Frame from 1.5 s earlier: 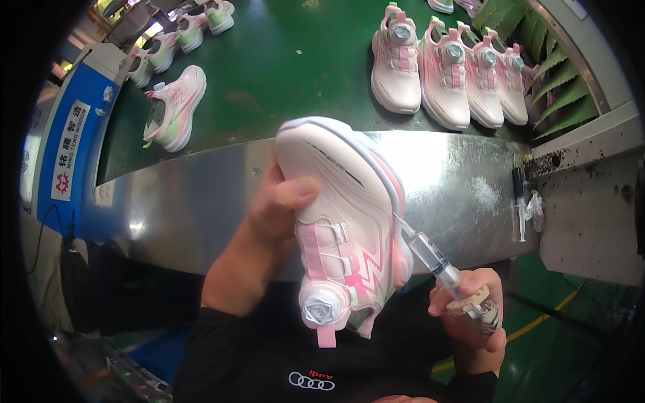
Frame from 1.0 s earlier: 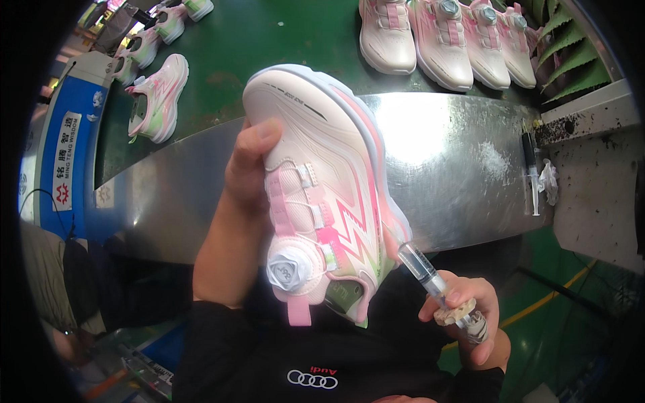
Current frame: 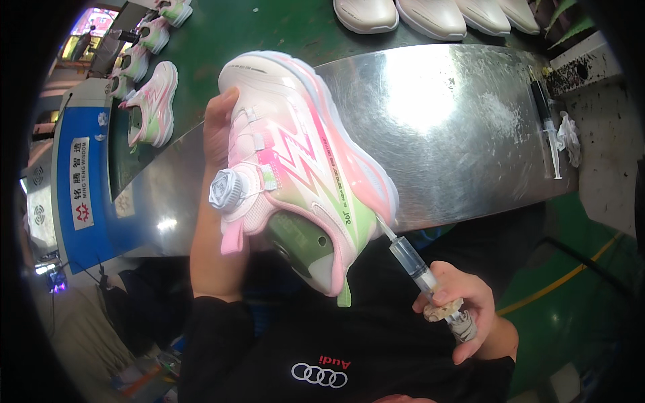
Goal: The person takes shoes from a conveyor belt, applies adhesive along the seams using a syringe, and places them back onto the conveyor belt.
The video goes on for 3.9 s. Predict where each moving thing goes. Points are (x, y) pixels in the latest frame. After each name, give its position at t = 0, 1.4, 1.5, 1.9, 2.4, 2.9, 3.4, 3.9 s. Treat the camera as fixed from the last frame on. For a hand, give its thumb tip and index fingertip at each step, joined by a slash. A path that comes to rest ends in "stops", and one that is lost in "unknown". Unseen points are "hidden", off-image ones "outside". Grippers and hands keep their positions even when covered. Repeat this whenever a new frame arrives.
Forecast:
left hand: (233, 87)/(296, 80) (280, 308)/(300, 250) (296, 312)/(320, 253) (355, 310)/(386, 266) (394, 290)/(423, 248) (406, 274)/(433, 243) (413, 271)/(445, 244) (382, 296)/(416, 263)
right hand: (449, 365)/(431, 296) (381, 374)/(378, 314) (382, 388)/(377, 328) outside/(423, 391) outside (403, 401)/(423, 382) (405, 362)/(411, 355) (422, 362)/(457, 360)

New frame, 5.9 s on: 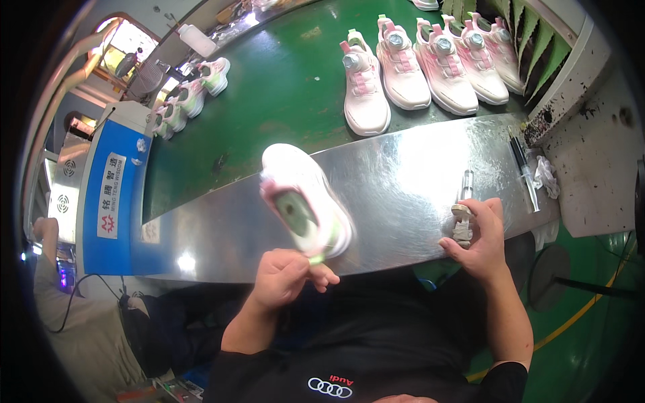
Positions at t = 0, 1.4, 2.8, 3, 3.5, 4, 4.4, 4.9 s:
pink and white dial sneaker: (304, 201) (331, 226) (325, 218) (329, 217) (324, 211) (329, 213) (329, 215) (305, 222)
left hand: (283, 254)/(303, 267) (308, 225)/(307, 163) (296, 213)/(294, 153) (286, 195)/(299, 152) (268, 173)/(304, 151) (264, 154)/(303, 143) (272, 150)/(308, 141) (251, 181)/(281, 180)
right hand: (441, 240)/(460, 206) (542, 344)/(443, 248) (486, 323)/(426, 239) (483, 326)/(426, 246) (466, 332)/(419, 267) (470, 349)/(430, 294) (466, 342)/(430, 291) (428, 338)/(412, 284)

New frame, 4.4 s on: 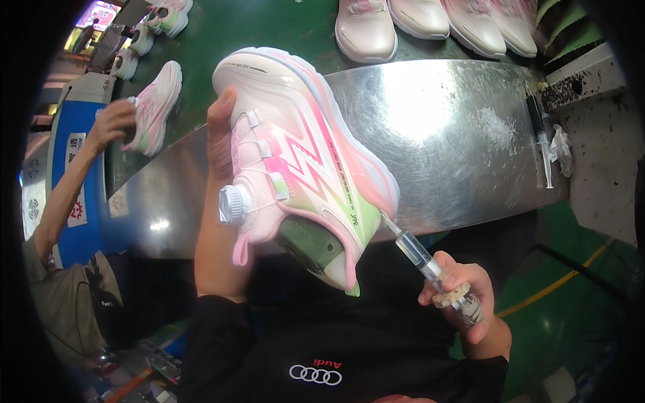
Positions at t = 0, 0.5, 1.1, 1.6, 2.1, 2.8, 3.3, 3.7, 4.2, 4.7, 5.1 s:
pink and white dial sneaker: (304, 169) (284, 176) (287, 203) (312, 218) (329, 230) (364, 216) (371, 204) (371, 200) (374, 195) (316, 236) (275, 115)
left hand: (220, 89)/(273, 73) (199, 135)/(241, 127) (219, 245)/(231, 212) (287, 307)/(306, 253) (352, 305)/(389, 265) (407, 268)/(427, 242) (418, 262)/(441, 240) (417, 260)/(444, 237) (422, 254)/(444, 233) (320, 308)/(354, 261) (247, 191)/(264, 151)
right hand: (475, 347)/(438, 282) (431, 339)/(417, 272) (386, 332)/(387, 269) (383, 361)/(382, 297) outside/(436, 369) outside/(442, 375) (410, 371)/(426, 356) (410, 354)/(418, 345) (412, 348)/(422, 337) (452, 282)/(487, 258) (441, 191)/(465, 150)

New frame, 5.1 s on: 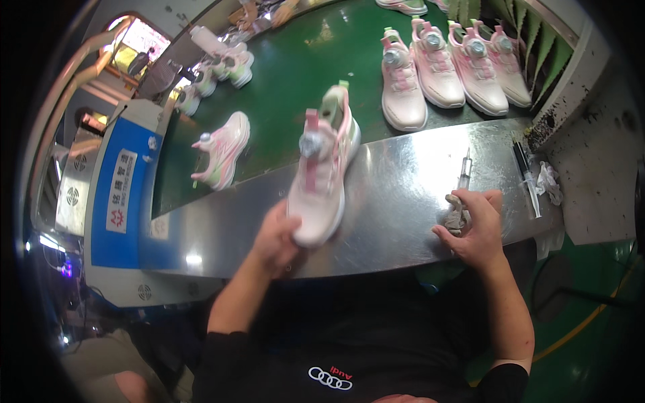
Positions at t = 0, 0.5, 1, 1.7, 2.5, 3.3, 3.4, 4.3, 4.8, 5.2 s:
pink and white dial sneaker: (322, 169) (361, 90) stops
pink and white dial sneaker: (223, 151) (223, 151) (223, 151) (247, 160) (309, 201) (327, 225) (321, 229) (324, 217) (327, 218) (320, 221)
left hand: (297, 221)/(310, 196) (349, 117)/(352, 121) (200, 194)/(193, 188) (227, 182)/(213, 157) (286, 147)/(294, 153) (295, 205)/(305, 157) (297, 216)/(305, 160) (287, 191)/(303, 159) (281, 184)/(306, 157) (281, 198)/(303, 160)
right hand: (439, 228)/(454, 194) (437, 230)/(453, 198) (434, 234)/(449, 201) (430, 232)/(446, 200) (452, 259)/(473, 219) (488, 363)/(442, 257) (492, 368)/(424, 266) (451, 269)/(466, 221) (463, 255)/(476, 219) (508, 323)/(487, 242)

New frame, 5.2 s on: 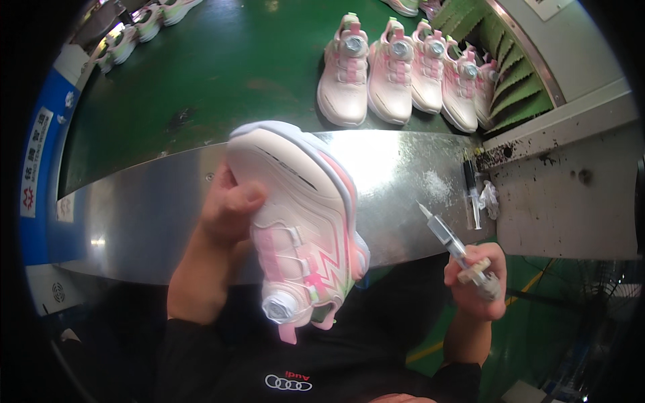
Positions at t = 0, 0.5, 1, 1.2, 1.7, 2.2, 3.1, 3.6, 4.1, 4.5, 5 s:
pink and white dial sneaker: (300, 224) (303, 243) (302, 260) (300, 260) (299, 247) (294, 231) (291, 215) (294, 216) (294, 217) (277, 218) (246, 226)
left hand: (252, 191)/(275, 141) (283, 242)/(288, 159) (292, 268)/(303, 184) (292, 268)/(301, 183) (281, 247)/(286, 164) (259, 206)/(270, 141) (248, 153)/(289, 143) (247, 134)/(290, 134) (254, 132)/(293, 136) (230, 143)/(262, 147) (177, 211)/(192, 195)
right hand: (491, 318)/(467, 253) (540, 334)/(489, 280) (537, 344)/(445, 284) (532, 343)/(445, 280) (509, 336)/(444, 270) (482, 331)/(423, 267) (439, 349)/(396, 293) (437, 360)/(402, 312) (420, 362)/(396, 314) (399, 359)/(384, 314) (372, 348)/(369, 304)

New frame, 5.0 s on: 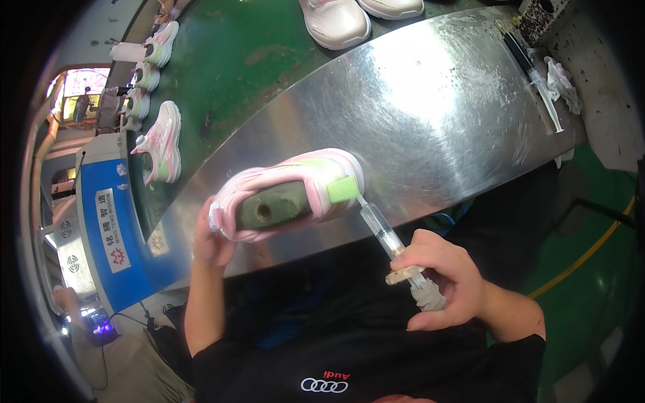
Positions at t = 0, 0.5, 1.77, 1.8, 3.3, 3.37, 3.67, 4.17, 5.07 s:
pink and white dial sneaker: (286, 196) (295, 223) (343, 231) (345, 230) (345, 209) (345, 208) (335, 206) (282, 248) (270, 22)
left hand: (211, 209)/(227, 189) (248, 274)/(267, 239) (405, 281)/(429, 237) (407, 279)/(430, 236) (425, 262)/(453, 229) (424, 261)/(454, 228) (423, 258)/(447, 225) (301, 315)/(320, 242) (147, 190)/(166, 183)
right hand: (406, 326)/(394, 268) (388, 338)/(381, 280) outside/(467, 390) outside/(468, 390) (437, 347)/(439, 343) (437, 347)/(440, 342) (437, 354)/(442, 348) (456, 284)/(479, 243) (512, 191)/(510, 180)

